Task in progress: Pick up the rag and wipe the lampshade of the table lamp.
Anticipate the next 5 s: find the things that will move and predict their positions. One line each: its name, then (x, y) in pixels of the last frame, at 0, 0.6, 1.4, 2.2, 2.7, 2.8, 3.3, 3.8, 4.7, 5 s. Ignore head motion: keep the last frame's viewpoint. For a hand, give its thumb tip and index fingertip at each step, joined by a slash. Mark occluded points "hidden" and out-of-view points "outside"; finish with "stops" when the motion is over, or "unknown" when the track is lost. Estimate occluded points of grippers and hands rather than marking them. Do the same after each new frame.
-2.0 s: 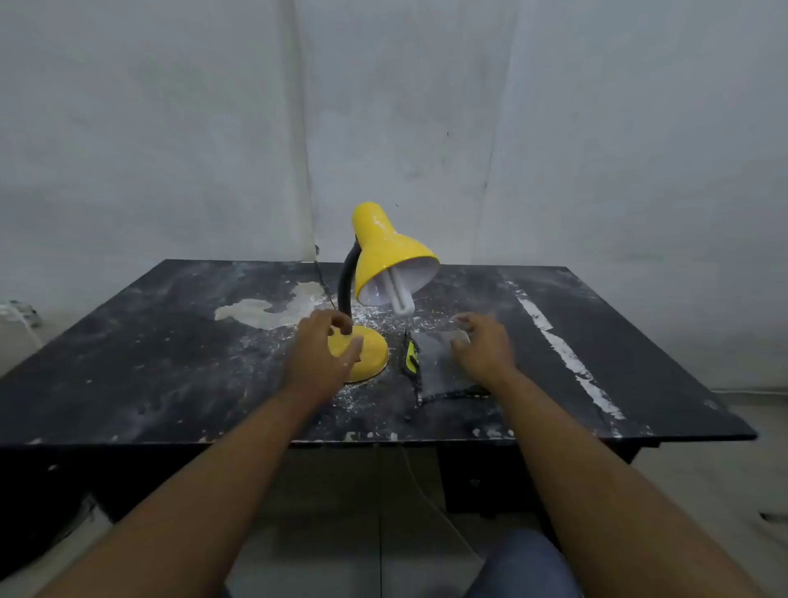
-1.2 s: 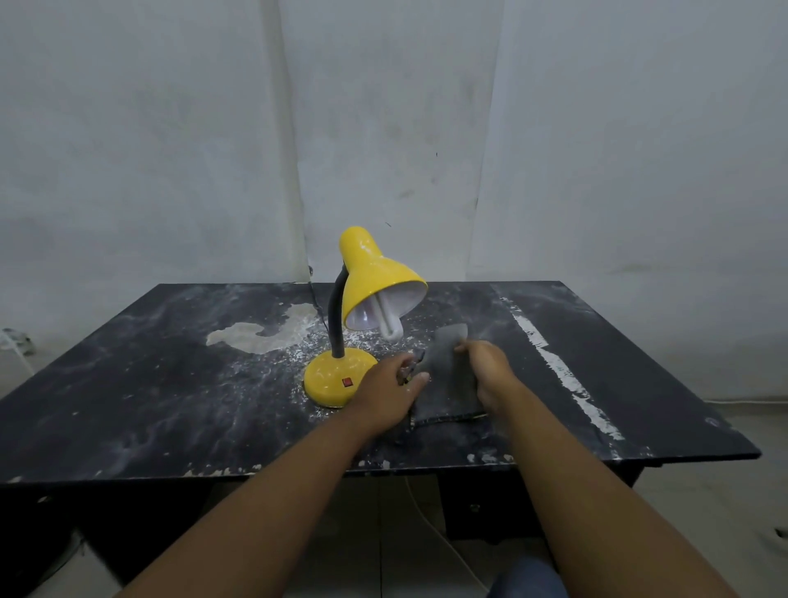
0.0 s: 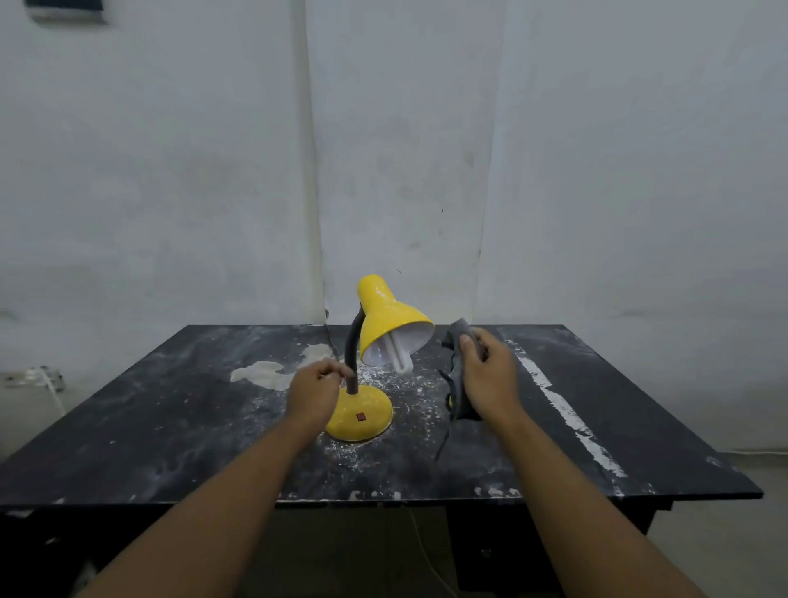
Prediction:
gray and yellow rag: (459, 374) (440, 339) (438, 334) (434, 330) (428, 322) (426, 326) (437, 369) (429, 332) (420, 337) (423, 320)
left hand: (335, 379)/(354, 378) (402, 335)/(373, 270) (405, 337)/(375, 270) (403, 338)/(372, 270) (402, 337)/(368, 265) (403, 338)/(369, 266) (404, 338)/(368, 267) (403, 337)/(366, 267) (384, 359)/(374, 259) (384, 355)/(370, 257)
right hand: (466, 338)/(453, 339) (426, 310)/(422, 310) (425, 299)/(419, 301) (418, 294)/(409, 306) (410, 289)/(401, 291) (409, 294)/(403, 302) (427, 316)/(424, 347) (430, 297)/(420, 310) (405, 326)/(394, 328) (415, 308)/(405, 305)

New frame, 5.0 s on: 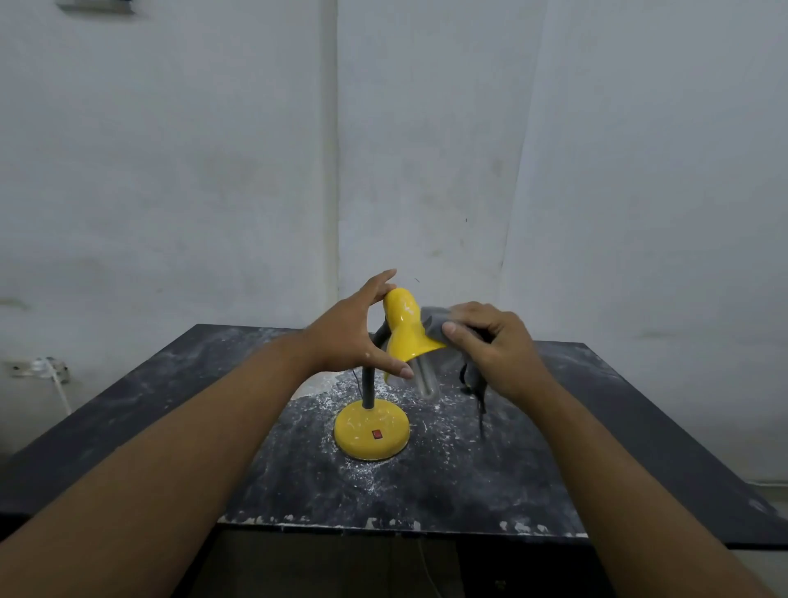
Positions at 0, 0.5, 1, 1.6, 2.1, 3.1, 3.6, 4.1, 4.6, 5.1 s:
gray and yellow rag: (457, 342) (431, 304) (444, 307) (439, 305) (452, 308) (461, 369) (460, 371) (459, 369) (443, 346) (428, 303)
left hand: (414, 378)/(400, 270) (414, 376)/(388, 259) (414, 373)/(384, 255) (413, 375)/(390, 261) (413, 376)/(393, 264) (415, 380)/(398, 271) (418, 380)/(403, 271) (415, 383)/(401, 274) (413, 380)/(396, 271) (414, 378)/(383, 259)
right hand: (448, 328)/(438, 324) (415, 286)/(407, 275) (421, 285)/(411, 285) (418, 295)/(410, 289) (429, 296)/(422, 291) (456, 318)/(443, 317) (455, 320)/(439, 336) (456, 322)/(441, 339) (435, 319)/(422, 325) (413, 284)/(411, 275)

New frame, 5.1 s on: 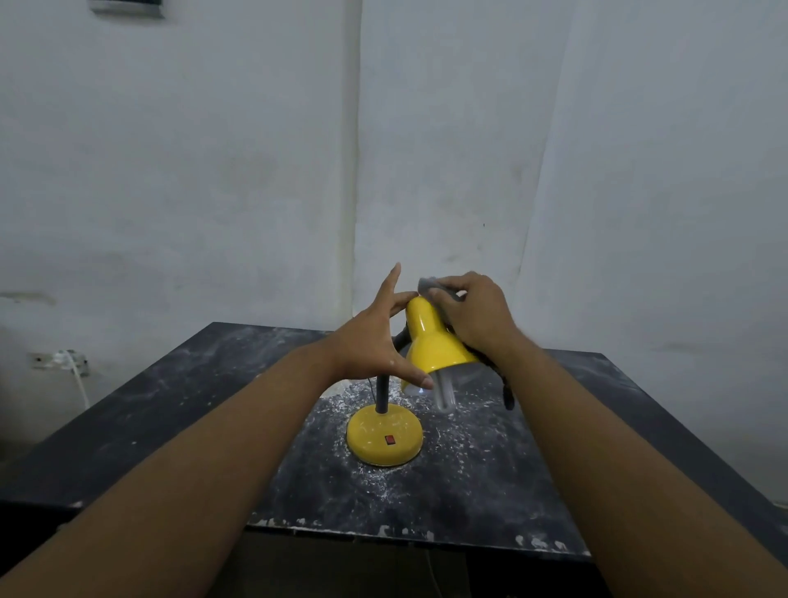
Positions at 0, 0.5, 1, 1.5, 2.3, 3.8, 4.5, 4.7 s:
gray and yellow rag: (447, 309) (426, 297) (470, 347) (450, 306) (381, 326) (386, 392) (396, 367) (394, 413)
left hand: (433, 386)/(403, 264) (430, 370)/(382, 256) (424, 385)/(391, 272) (426, 388)/(415, 314) (386, 304)/(397, 278) (381, 379)/(389, 353) (398, 352)/(403, 334) (386, 364)/(399, 374)
right hand: (433, 289)/(430, 280) (419, 279)/(408, 289) (435, 307)/(444, 324) (469, 252)/(454, 266) (443, 301)/(433, 293) (457, 335)/(437, 330) stops

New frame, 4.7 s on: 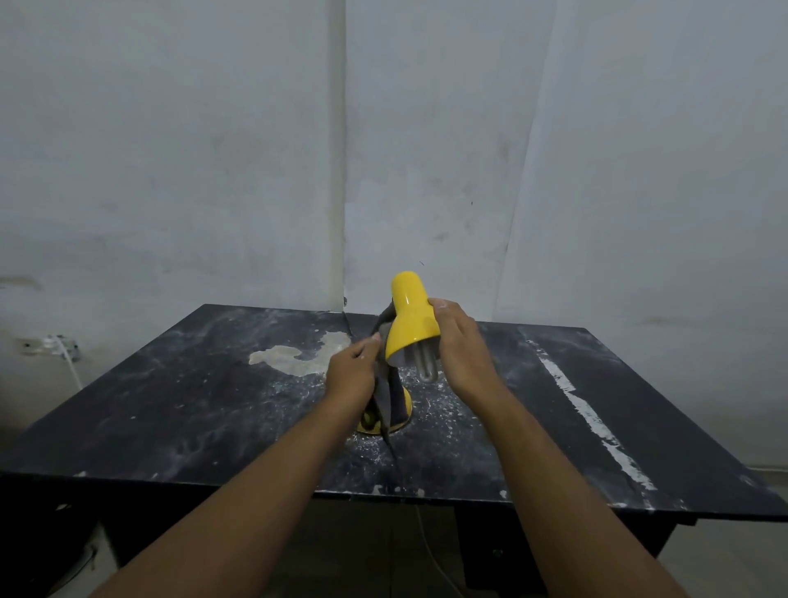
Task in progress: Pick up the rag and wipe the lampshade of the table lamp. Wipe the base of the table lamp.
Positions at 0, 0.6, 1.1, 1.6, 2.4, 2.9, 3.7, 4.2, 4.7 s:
gray and yellow rag: (385, 381) (386, 372) (382, 391) (366, 386) (488, 269) (454, 340) (395, 448) (438, 422) (419, 390)
left hand: (377, 336)/(390, 345) (368, 335)/(382, 337) (381, 336)/(398, 345) (363, 347)/(373, 362) (432, 322)/(407, 273) (440, 337)/(403, 272) (427, 329)/(398, 272) (364, 408)/(350, 379) (374, 423)/(348, 385)
right hand: (443, 302)/(426, 299) (443, 303)/(426, 299) (442, 304)/(424, 299) (448, 302)/(427, 295) (501, 241)/(509, 240) (460, 316)/(443, 311) (418, 413)/(389, 419) (443, 378)/(435, 389) (387, 371)/(385, 379)

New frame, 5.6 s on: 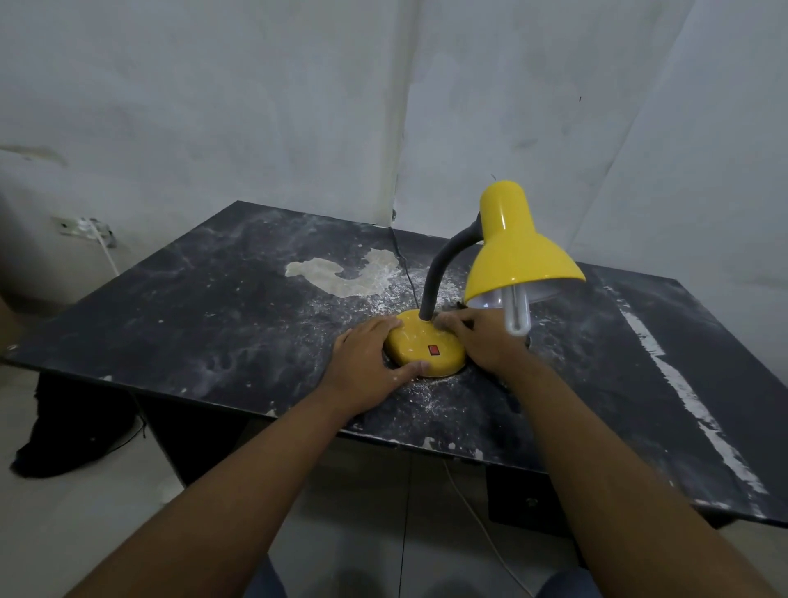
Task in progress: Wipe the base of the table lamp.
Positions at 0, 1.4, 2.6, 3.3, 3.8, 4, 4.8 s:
gray and yellow rag: (474, 333) (460, 324) (453, 335) (444, 343) (447, 336) (442, 343) (458, 322)
right hand: (441, 315)/(436, 317) (446, 327)/(440, 327) (449, 345)/(443, 347) (445, 347)/(438, 350) (446, 342)/(442, 344) (442, 351)/(438, 356) (450, 324)/(443, 324)

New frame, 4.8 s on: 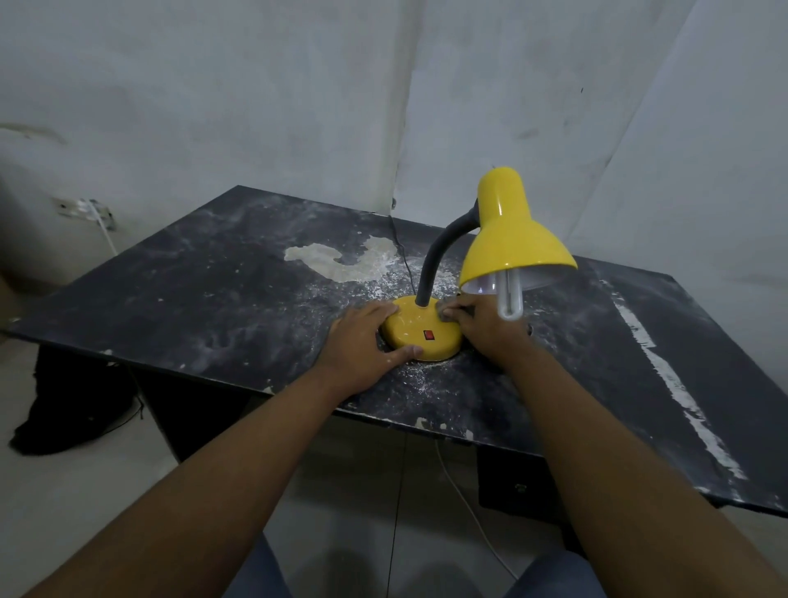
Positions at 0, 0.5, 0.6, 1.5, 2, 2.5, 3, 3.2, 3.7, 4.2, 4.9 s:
gray and yellow rag: (453, 308) (447, 297) (451, 301) (397, 323) (370, 302) (373, 310) (386, 299) (389, 310) (383, 298) (403, 299) (399, 298)
left hand: (420, 349)/(395, 305) (421, 347)/(396, 305) (420, 349)/(396, 305) (424, 312)/(420, 309) (398, 286)/(390, 279) (373, 301)/(399, 302) (403, 302)/(408, 296) (410, 313)/(410, 313) (399, 299)/(398, 298) (415, 303)/(420, 301) (412, 302)/(416, 301)
right hand: (445, 310)/(439, 311) (434, 292)/(429, 294) (438, 297)/(432, 298) (435, 307)/(409, 298) (437, 330)/(440, 315) (434, 329)/(437, 318) (428, 329)/(438, 317) (430, 329)/(439, 317) (433, 331)/(439, 317) (443, 337)/(451, 308) (436, 333)/(450, 305)

